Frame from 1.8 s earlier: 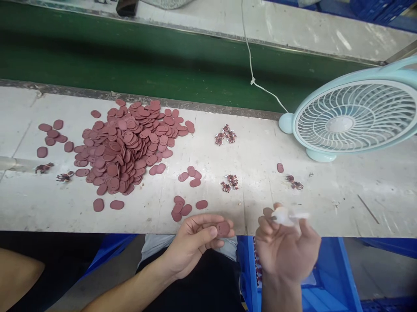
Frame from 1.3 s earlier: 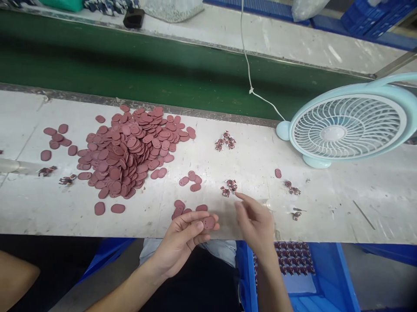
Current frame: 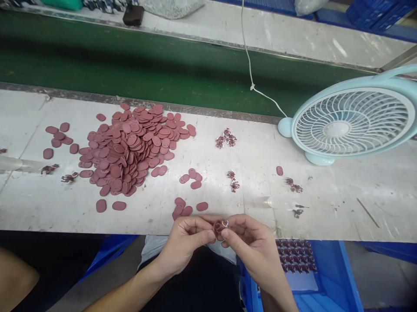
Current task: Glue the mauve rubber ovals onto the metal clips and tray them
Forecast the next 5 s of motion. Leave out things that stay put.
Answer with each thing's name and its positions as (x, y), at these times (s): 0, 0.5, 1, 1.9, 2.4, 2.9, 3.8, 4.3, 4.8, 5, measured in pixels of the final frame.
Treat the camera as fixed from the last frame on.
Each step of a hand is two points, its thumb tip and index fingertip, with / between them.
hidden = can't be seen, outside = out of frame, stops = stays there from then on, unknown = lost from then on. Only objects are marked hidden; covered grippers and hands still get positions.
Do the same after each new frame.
translucent glue bottle: (278, 203) (278, 203) (278, 203) (278, 203) (278, 203) (278, 203) (276, 249) (279, 235) (282, 222) (283, 217)
mauve rubber oval: (218, 228) (219, 225) (277, 245) (276, 289) (289, 289) hidden hidden hidden hidden hidden
metal clip: (224, 224) (228, 223) (287, 247) (277, 290) (288, 290) hidden hidden hidden hidden hidden
mauve rubber oval: (195, 185) (195, 185) (199, 185) (211, 207) (208, 210) (225, 232) (221, 232) (220, 231) (222, 231) (219, 228)
left hand: (217, 233)/(216, 235) (218, 230)/(219, 232) (198, 189)/(201, 185) (201, 205)/(206, 196) (199, 211)/(205, 199) (218, 234)/(224, 222) (218, 236)/(224, 221) (219, 235)/(223, 221) stops
right hand: (223, 232)/(224, 229) (227, 229)/(227, 225) (288, 252)/(288, 245) (271, 288)/(274, 286) (283, 278)/(284, 280) (298, 216)/(272, 203) (253, 243)/(258, 228) unknown

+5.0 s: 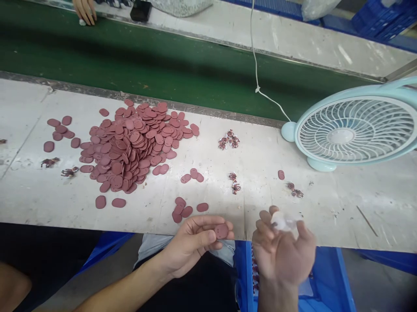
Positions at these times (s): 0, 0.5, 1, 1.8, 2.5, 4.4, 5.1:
translucent glue bottle: (285, 222) (278, 206) (278, 206) (278, 206) (278, 206) (278, 206) (287, 229)
mauve rubber oval: (220, 231) (206, 221) (205, 222) (219, 231) (222, 231) (296, 282) hidden
metal clip: (236, 187) (235, 188) (238, 204) (226, 230) (230, 230) (293, 283) hidden
mauve rubber oval: hidden hidden hidden hidden hidden (199, 209) (221, 234)
left hand: (218, 235)/(223, 222) (201, 223)/(207, 213) (202, 222)/(207, 213) (217, 240)/(215, 240) (221, 238)/(220, 240) (201, 205)/(203, 199) (217, 231)/(223, 224)
right hand: (292, 218)/(278, 209) (244, 202)/(241, 192) (237, 208)/(233, 205) (221, 240)/(224, 235) (225, 241)/(231, 239) (292, 272)/(292, 276) (305, 222)/(279, 216)

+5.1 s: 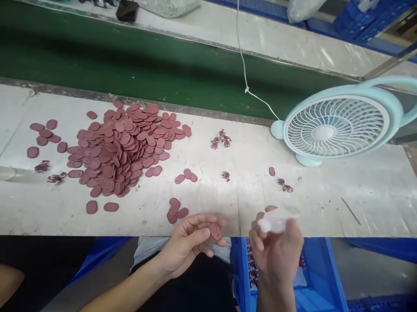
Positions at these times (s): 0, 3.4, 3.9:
translucent glue bottle: (278, 222) hidden (265, 198)
mauve rubber oval: (214, 231) (212, 231) (197, 220)
left hand: (211, 229)/(217, 221) (209, 235)/(217, 219) (194, 222)/(199, 210)

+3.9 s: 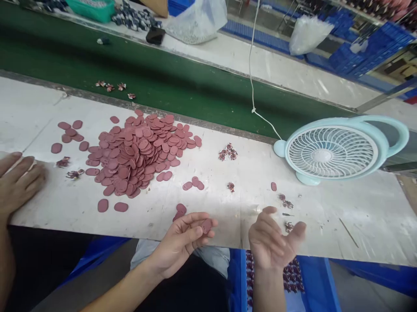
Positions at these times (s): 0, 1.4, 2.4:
mauve rubber oval: (207, 226) (214, 234) (220, 234)
metal clip: (231, 186) (222, 239) (226, 230)
left hand: (205, 228)/(209, 217) (213, 241)/(215, 224) (219, 240)/(216, 246)
right hand: (265, 216)/(262, 205) (224, 244)/(221, 234) (224, 237)/(221, 232)

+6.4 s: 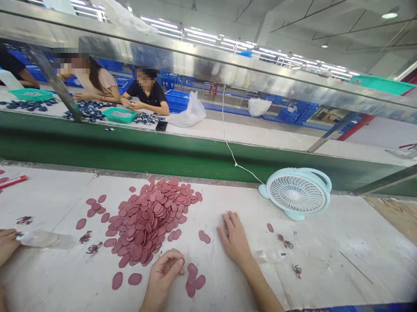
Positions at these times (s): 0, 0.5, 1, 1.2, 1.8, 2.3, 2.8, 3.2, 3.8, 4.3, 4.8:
translucent glue bottle: (270, 256) (270, 256) (284, 280) (284, 295) (277, 293) (282, 297) (276, 265) (272, 250) stops
mauve rubber oval: hidden (218, 277) (240, 283) (242, 284) (237, 281) (237, 284) (236, 281) (222, 273) (213, 274) (223, 278) (235, 283)
metal clip: hidden hidden hidden hidden hidden hidden hidden hidden (239, 253) (243, 257) (241, 282)
left hand: (182, 258)/(182, 259) (215, 275)/(218, 266) (238, 283)/(238, 273) (239, 284)/(241, 275) (236, 284)/(239, 273) (235, 286)/(237, 275) (234, 283)/(236, 273) (220, 274)/(220, 268) (212, 273)/(213, 269) (220, 278)/(221, 272) (235, 289)/(232, 281)
right hand: (221, 228)/(223, 216) (286, 257)/(271, 247) (284, 278)/(268, 269) (271, 287)/(267, 272) (259, 281)/(258, 269) (266, 287)/(261, 272) unknown

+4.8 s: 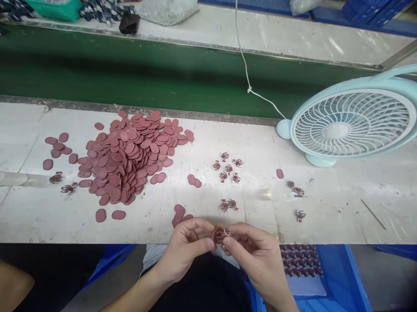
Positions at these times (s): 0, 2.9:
mauve rubber oval: (218, 234) (295, 287)
metal clip: (226, 233) (294, 288)
right hand: (223, 239)/(221, 231) (291, 280)/(294, 278)

